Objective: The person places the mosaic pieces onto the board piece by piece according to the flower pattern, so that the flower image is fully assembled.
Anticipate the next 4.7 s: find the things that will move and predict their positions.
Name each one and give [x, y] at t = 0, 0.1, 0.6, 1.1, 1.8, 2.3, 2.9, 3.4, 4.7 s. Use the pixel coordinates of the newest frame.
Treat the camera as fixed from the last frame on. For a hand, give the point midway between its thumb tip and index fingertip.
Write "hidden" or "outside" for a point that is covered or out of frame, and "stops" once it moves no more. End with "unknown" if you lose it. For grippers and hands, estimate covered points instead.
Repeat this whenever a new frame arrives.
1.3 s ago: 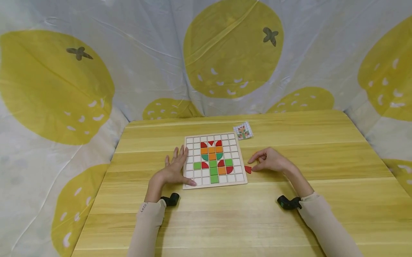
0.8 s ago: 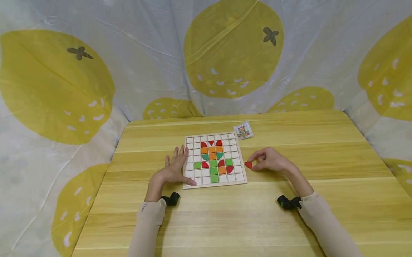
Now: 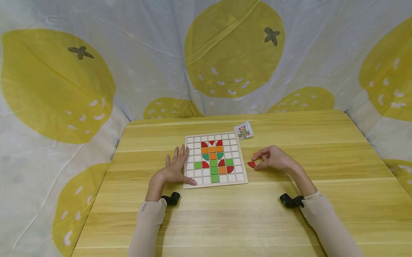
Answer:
red quarter-circle mosaic piece: [252, 164] [252, 164] [251, 163] [214, 169] [199, 172] stops
orange square mosaic piece: hidden hidden hidden [258, 155] [258, 155] [258, 155] [258, 155] [258, 155] [211, 170]
right hand: [251, 165] [251, 166] [250, 165] [212, 171] [197, 174] [196, 173] [235, 152] [258, 155] [208, 172]

